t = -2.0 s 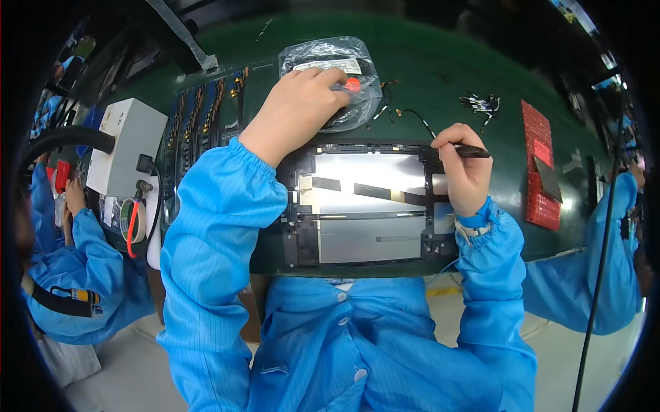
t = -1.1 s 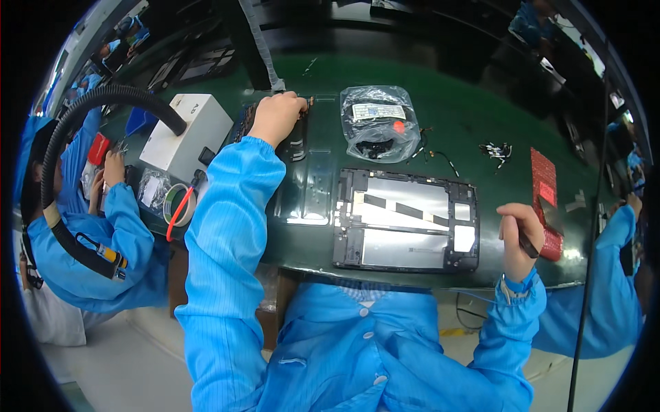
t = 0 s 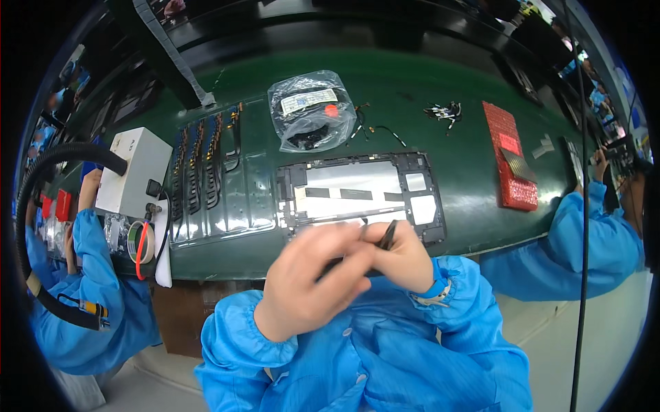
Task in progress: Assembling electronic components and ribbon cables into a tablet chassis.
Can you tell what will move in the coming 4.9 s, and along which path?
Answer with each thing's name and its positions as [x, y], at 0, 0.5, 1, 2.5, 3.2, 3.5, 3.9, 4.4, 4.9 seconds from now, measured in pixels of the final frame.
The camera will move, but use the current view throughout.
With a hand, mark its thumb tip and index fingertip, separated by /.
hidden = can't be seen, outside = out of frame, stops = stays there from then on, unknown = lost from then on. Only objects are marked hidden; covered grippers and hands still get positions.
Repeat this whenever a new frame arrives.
black tweezers: [389, 235] [395, 243] [389, 272] [342, 294] [362, 291] [368, 293] [362, 321] [361, 330] [422, 303]
black ribbon cable with small circuit board: [335, 262] [341, 230] [348, 220] [305, 294] [313, 285] [317, 287] [317, 280] [318, 284] [373, 283]
left hand: [363, 270]/[365, 250] [330, 229]/[336, 210] [340, 254]/[339, 234] [211, 308]/[212, 304] [317, 296]/[307, 285] [319, 292]/[305, 287] [313, 288]/[303, 280] [296, 289]/[297, 285] [247, 146]/[247, 146]
right hand: [346, 241]/[332, 244] [349, 254]/[339, 249] [352, 255]/[345, 241] [312, 297]/[299, 292] [316, 291]/[309, 277] [321, 293]/[319, 285] [318, 292]/[320, 284] [320, 306]/[317, 295] [373, 282]/[373, 274]

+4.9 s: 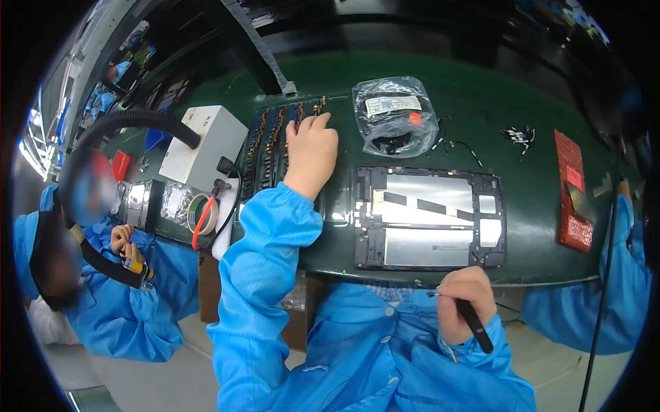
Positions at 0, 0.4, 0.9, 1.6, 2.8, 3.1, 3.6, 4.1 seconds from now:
black tweezers: [473, 323] [555, 234] [524, 223] [539, 224] [476, 182] [484, 180] stops
black ribbon cable with small circuit board: [434, 295] [458, 259] [481, 216] [506, 219] [449, 162] [455, 161] stops
left hand: [328, 138]/[328, 138] [336, 92]/[338, 87] [352, 104]/[358, 104] [319, 91]/[324, 77] [406, 135]/[412, 132] [324, 89]/[327, 85] [344, 113]/[345, 110] [324, 100]/[330, 90]
right hand: [433, 294]/[436, 287] [522, 204]/[525, 195] [489, 192]/[490, 183] [509, 195]/[511, 186] [453, 166]/[452, 157] [460, 164]/[458, 155] stops

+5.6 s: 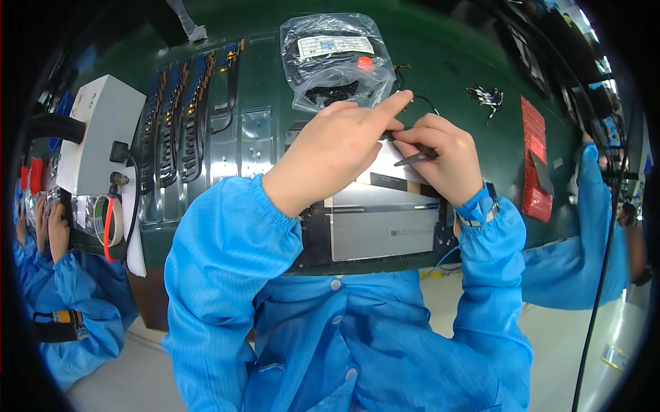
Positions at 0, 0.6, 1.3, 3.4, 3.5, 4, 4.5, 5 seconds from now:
tablet chassis with screen: [371, 201] [371, 201] [371, 201] [378, 203] [377, 208] [530, 241] [481, 227] [485, 228]
black tweezers: [416, 159] [478, 165] [473, 162] [406, 186] [404, 189] hidden hidden hidden
black ribbon cable with small circuit board: [390, 135] [426, 152] [430, 140] hidden hidden hidden hidden hidden
left hand: [376, 142]/[406, 95] [361, 156]/[398, 117] [362, 162]/[384, 143] [375, 265]/[393, 250] [375, 267]/[392, 252] [465, 298]/[500, 243] [424, 279]/[488, 263] [429, 278]/[501, 262]
right hand: [402, 143]/[403, 134] [463, 168]/[467, 147] [460, 156]/[465, 139] [414, 176]/[397, 145] [414, 180]/[397, 150] [510, 151]/[520, 115] unknown

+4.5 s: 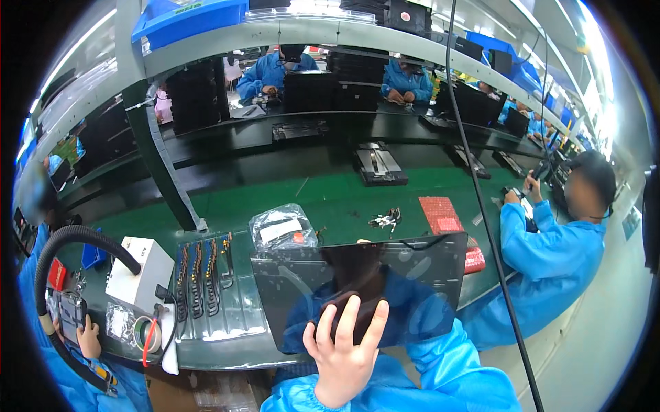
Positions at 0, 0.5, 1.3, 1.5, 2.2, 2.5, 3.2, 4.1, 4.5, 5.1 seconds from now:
tablet chassis with screen: [359, 290] [362, 290] [356, 287] [360, 288] [322, 305] [328, 308] [330, 285] [239, 184] [225, 195] [225, 195]
black tweezers: hidden hidden hidden hidden [330, 284] [334, 293] hidden hidden [365, 169] [368, 210]
left hand: [365, 342]/[384, 309] [366, 339]/[391, 304] [364, 336]/[387, 306] [365, 338]/[389, 308] [352, 318]/[353, 305] [348, 373]/[355, 355] [279, 347]/[267, 323] [319, 309]/[330, 291] [313, 308]/[323, 298] [368, 270]/[362, 250]
right hand: [373, 174]/[364, 146] [394, 226]/[392, 193] [376, 243]/[377, 201] [370, 234]/[371, 189] [345, 280]/[326, 267] [349, 287]/[326, 272] [419, 274]/[413, 259] [274, 178]/[280, 186] [347, 187]/[344, 180] [365, 212]/[367, 207]

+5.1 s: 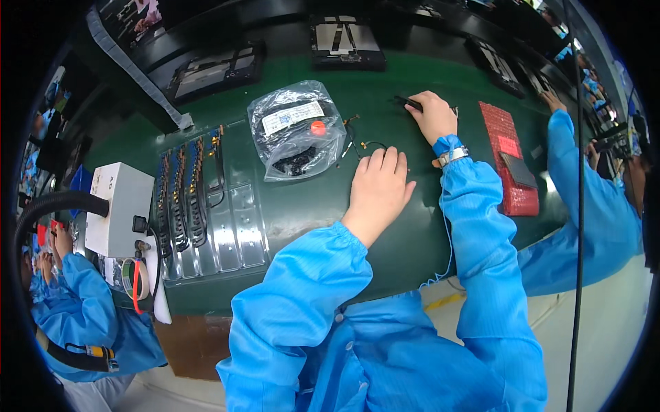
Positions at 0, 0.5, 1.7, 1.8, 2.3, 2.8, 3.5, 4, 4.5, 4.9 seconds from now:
black tweezers: [409, 103] [402, 109] [398, 167] [397, 169] [395, 179] [407, 181] [398, 170] [389, 168] [470, 94] [451, 95]
thin black wire with gold connector: [374, 144] [379, 177] [377, 171] [376, 171] [374, 176] [377, 173] [377, 174] [373, 176] hidden hidden
left hand: [406, 183]/[401, 156] [386, 205]/[383, 201] [377, 202]/[381, 179] [377, 201]/[380, 179] [373, 200]/[376, 182] [375, 199]/[378, 178] [374, 202]/[380, 179] [374, 201]/[380, 178] [370, 185]/[366, 157] [374, 196]/[373, 172]
right hand: [407, 105]/[409, 98] [413, 118]/[411, 109] [392, 169]/[387, 160] [391, 169]/[386, 161] [389, 178]/[380, 167] [398, 180]/[382, 166] [390, 169]/[382, 160] [385, 169]/[382, 161] [459, 97]/[461, 91] [440, 97]/[441, 90]

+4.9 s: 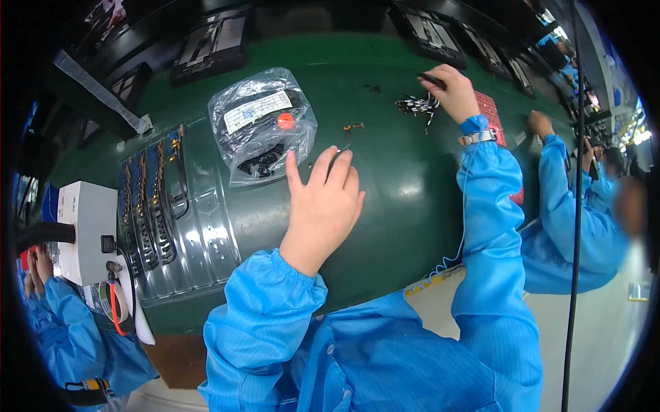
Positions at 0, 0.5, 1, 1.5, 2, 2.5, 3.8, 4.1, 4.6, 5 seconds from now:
black tweezers: [433, 80] [383, 88] [388, 137] [387, 136] [370, 134] [389, 79] [412, 134] [402, 137] [382, 152] [391, 169]
thin black wire with gold connector: [356, 130] [367, 144] [368, 146] [385, 160] [353, 161] [367, 159] stops
thin black wire with gold connector: [348, 135] [356, 143] [345, 142] [345, 150] [339, 151] [348, 146] stops
left hand: [351, 192]/[350, 166] [356, 198]/[357, 166] [344, 183]/[341, 151] [324, 174]/[327, 142] [314, 167]/[323, 141] [353, 191]/[358, 180] [356, 192]/[365, 165] stops
right hand: [421, 82]/[422, 75] [383, 90]/[382, 83] [383, 142]/[374, 133] [389, 137]/[377, 126] [375, 138]/[363, 131] [384, 86]/[388, 78] [397, 147]/[394, 135] [387, 144]/[387, 136] [368, 157]/[361, 147] [377, 159]/[361, 154]

